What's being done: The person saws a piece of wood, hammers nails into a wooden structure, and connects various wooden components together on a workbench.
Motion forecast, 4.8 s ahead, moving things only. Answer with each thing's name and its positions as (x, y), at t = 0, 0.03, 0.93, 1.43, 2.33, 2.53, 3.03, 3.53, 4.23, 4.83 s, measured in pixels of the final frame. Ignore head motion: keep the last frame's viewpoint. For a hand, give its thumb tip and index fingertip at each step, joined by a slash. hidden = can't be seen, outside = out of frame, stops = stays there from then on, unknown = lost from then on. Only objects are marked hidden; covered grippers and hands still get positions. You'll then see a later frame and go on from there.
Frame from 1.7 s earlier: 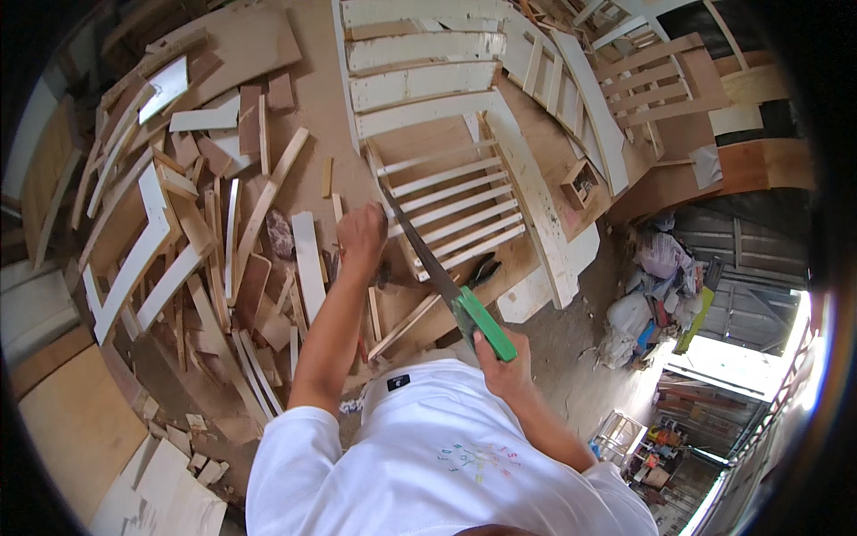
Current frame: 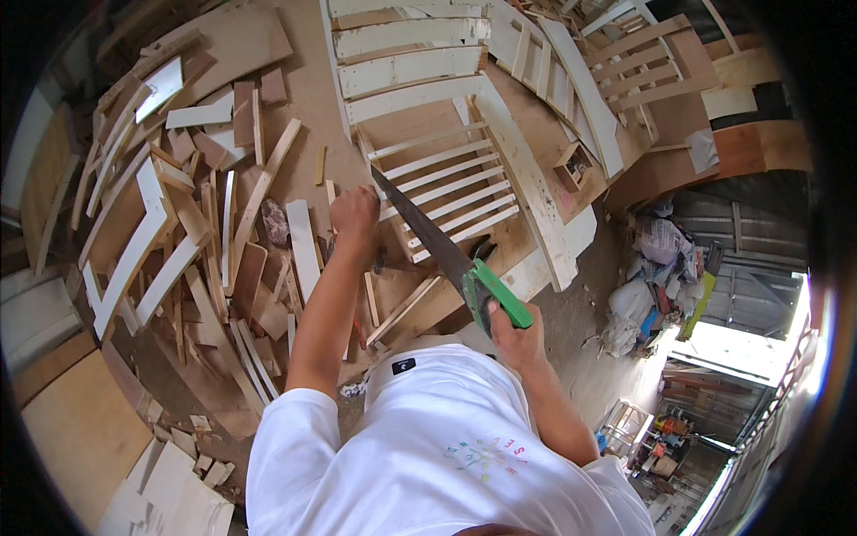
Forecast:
green-handled handsaw: (453, 260) (454, 260) (457, 276) (449, 263) (462, 277) (450, 262) (455, 264) (453, 275) (457, 277) (501, 269)
left hand: (368, 189)/(364, 206) (367, 190)/(364, 207) (364, 195)/(361, 205) (367, 192)/(361, 204) (368, 193)/(366, 200) (369, 190)/(368, 200) (375, 188)/(366, 200) (379, 187)/(366, 207) (370, 199)/(368, 201) (422, 282)/(413, 266)
right hand: (492, 314)/(494, 327) (491, 310)/(493, 324) (491, 328)/(497, 343) (484, 318)/(489, 334) (497, 320)/(502, 345) (485, 309)/(490, 332) (492, 319)/(493, 339) (484, 326)/(485, 336) (486, 331)/(487, 334) (515, 312)/(518, 310)

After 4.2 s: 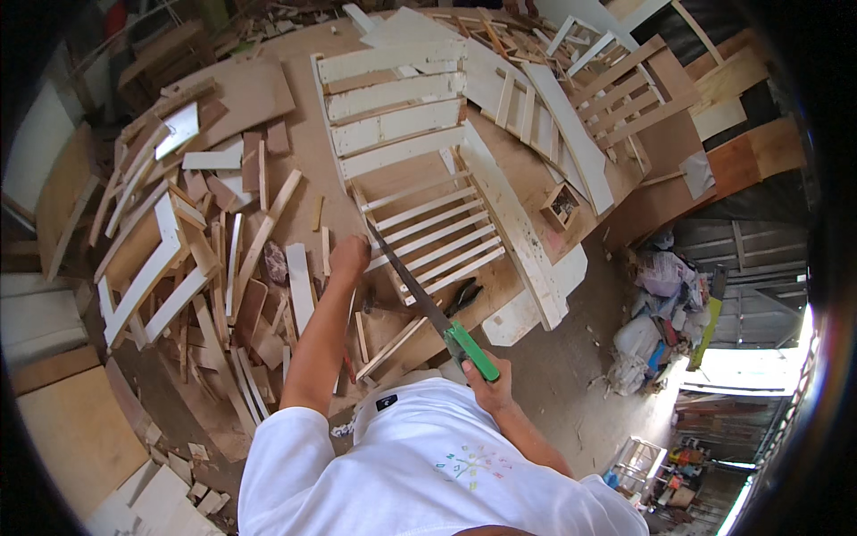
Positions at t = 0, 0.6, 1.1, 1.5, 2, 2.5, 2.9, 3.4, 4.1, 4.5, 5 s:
green-handled handsaw: (435, 314) (483, 308) (534, 237) stops
left hand: (364, 245)/(363, 248) (411, 322)/(401, 307) (433, 424)/(432, 427) (471, 438)/(467, 440) (476, 443)/(473, 442) (450, 404)/(445, 400) (399, 341)/(394, 337) (338, 229)/(337, 230) (344, 233)/(344, 232) (347, 228)/(349, 231) (342, 245)/(336, 248)
right hand: (465, 365)/(468, 368) (500, 349)/(504, 348) (519, 282)/(526, 268) (500, 400)/(489, 391) (495, 396)/(486, 391) (470, 372)/(461, 367) (421, 257)/(424, 239) (371, 204)/(396, 182) (371, 209)/(384, 197) stops

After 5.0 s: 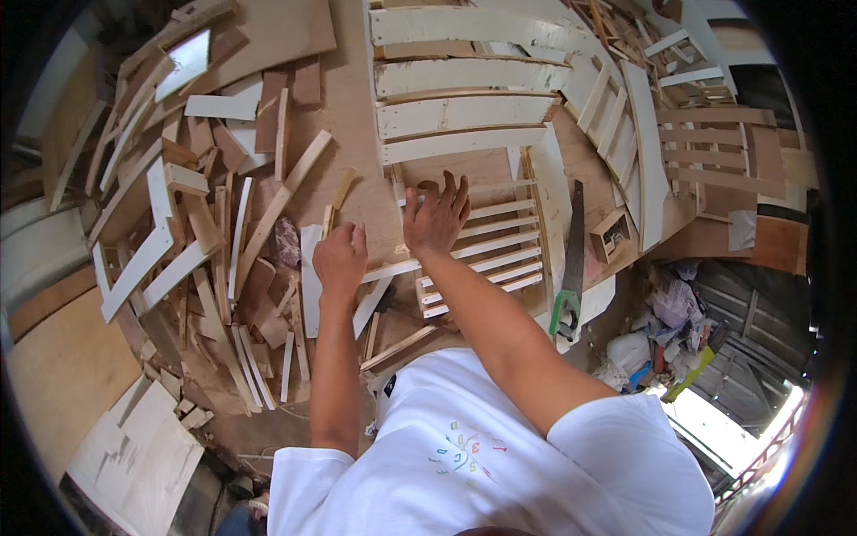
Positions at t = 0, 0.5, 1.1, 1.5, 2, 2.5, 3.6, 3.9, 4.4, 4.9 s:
left hand: (367, 233)/(360, 231) (397, 264)/(390, 254) (374, 226)/(369, 235) (380, 243)/(383, 255) (369, 285)/(353, 284) (406, 325)/(400, 310) (415, 230)/(428, 214) (411, 230)/(432, 213) (397, 222)/(418, 211) (403, 280)/(390, 263)
right hand: (412, 194)/(429, 184) (468, 272)/(475, 252) (407, 213)/(424, 186) (411, 219)/(419, 192) (414, 212)/(420, 189) (493, 307)/(499, 289) (519, 322)/(518, 311) (507, 334)/(502, 324) (502, 331)/(499, 321) (516, 308)/(523, 290)

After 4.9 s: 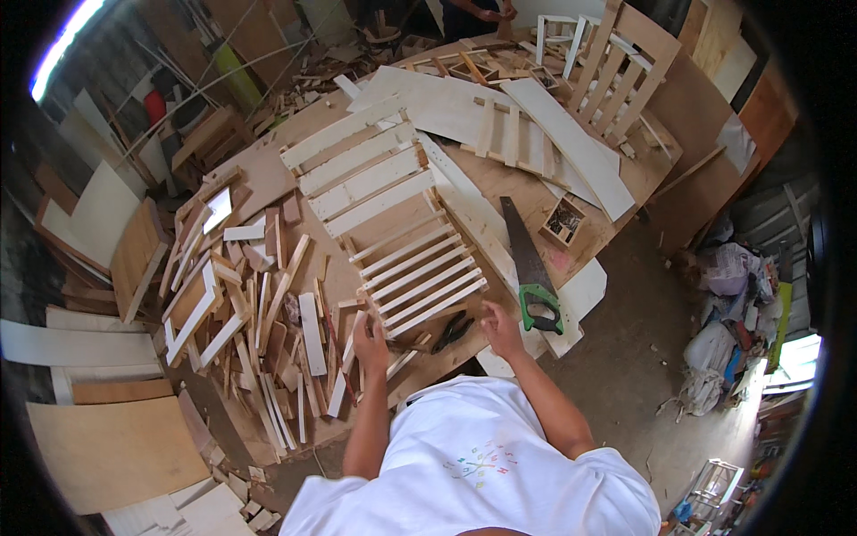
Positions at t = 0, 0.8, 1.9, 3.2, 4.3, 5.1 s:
white slatted wooden chair frame: (388, 221) (385, 221) (378, 214) (412, 256) (412, 262) (414, 268)
left hand: (378, 324)/(365, 313) (368, 330)/(367, 316) (356, 269)/(375, 268) (379, 300)/(404, 299) (369, 305)/(395, 302) (396, 314)/(418, 299)
right hand: (484, 321)/(486, 304) (480, 252)/(490, 246) (499, 194)/(493, 194) (526, 249)/(531, 244) (524, 272)/(540, 256) (422, 351)/(427, 332)

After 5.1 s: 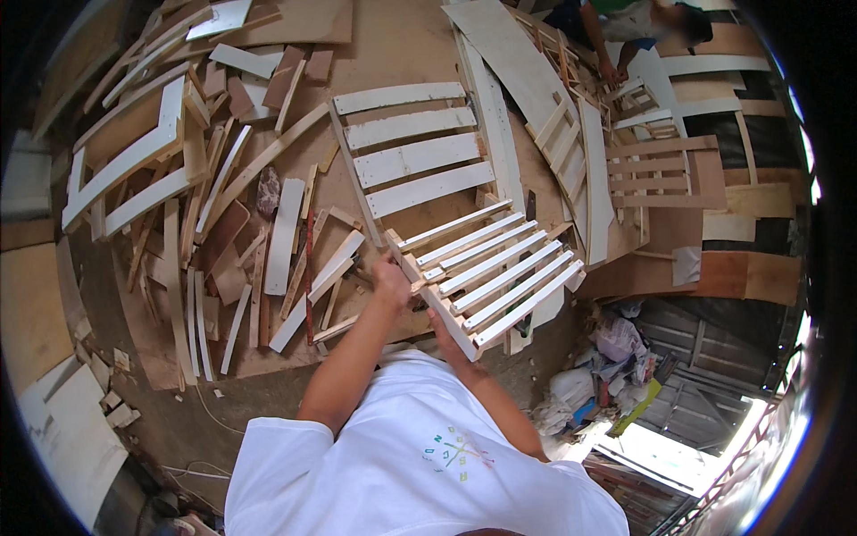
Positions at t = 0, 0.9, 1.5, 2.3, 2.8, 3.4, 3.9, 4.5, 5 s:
white slatted wooden chair frame: (442, 214) (441, 213) (443, 211) (449, 204) (408, 161) (405, 144) (418, 142) (442, 156) (426, 152)
left hand: (380, 245)/(409, 240) (373, 240)/(395, 233) (368, 237)/(392, 230) (356, 217)/(372, 211) (298, 171)/(321, 151) (384, 106)/(378, 118) (437, 137)/(403, 125) (429, 151)/(399, 137) (427, 149)/(398, 138)
right hand: (429, 313)/(438, 294) (432, 316)/(439, 301) (432, 309)/(435, 293) (562, 267)/(547, 260) (520, 262)/(495, 245) (497, 237)/(485, 233) (508, 225)/(492, 224) (533, 253)/(545, 239) (448, 197)/(470, 161)

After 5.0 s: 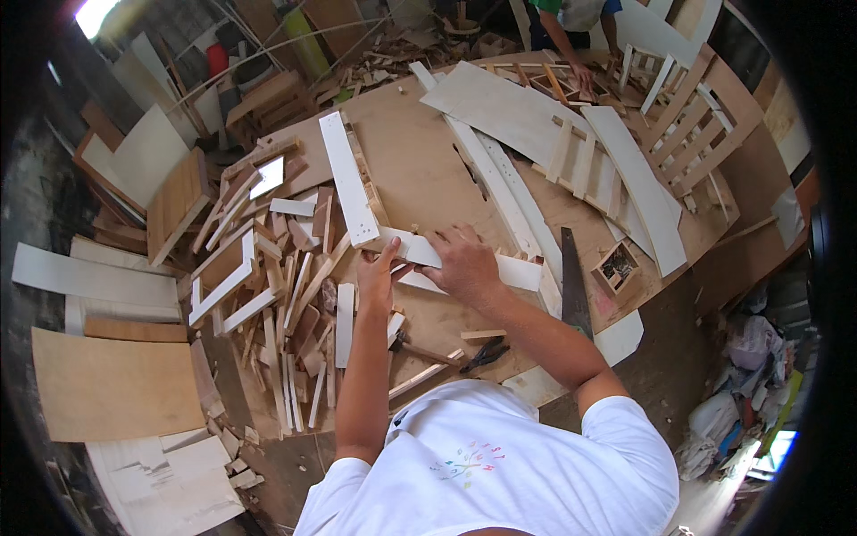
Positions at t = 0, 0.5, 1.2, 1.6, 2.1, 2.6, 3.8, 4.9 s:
white slatted wooden chair frame: (398, 243) (401, 242) (400, 243) (399, 241) (409, 227) (394, 220) (399, 222) (408, 223)
left hand: (397, 240)/(387, 238) (396, 241)/(389, 237) (403, 240)/(374, 236) (399, 241)/(361, 232) (380, 222)/(368, 209) (422, 154)/(417, 144) (459, 200)/(452, 192) (503, 297)/(503, 282)
right hand: (422, 271)/(431, 237) (428, 269)/(435, 238) (442, 275)/(446, 223) (503, 284)/(537, 244) (511, 266)/(541, 232) (508, 274)/(510, 263) (458, 295)/(436, 303) (436, 316)/(434, 314)

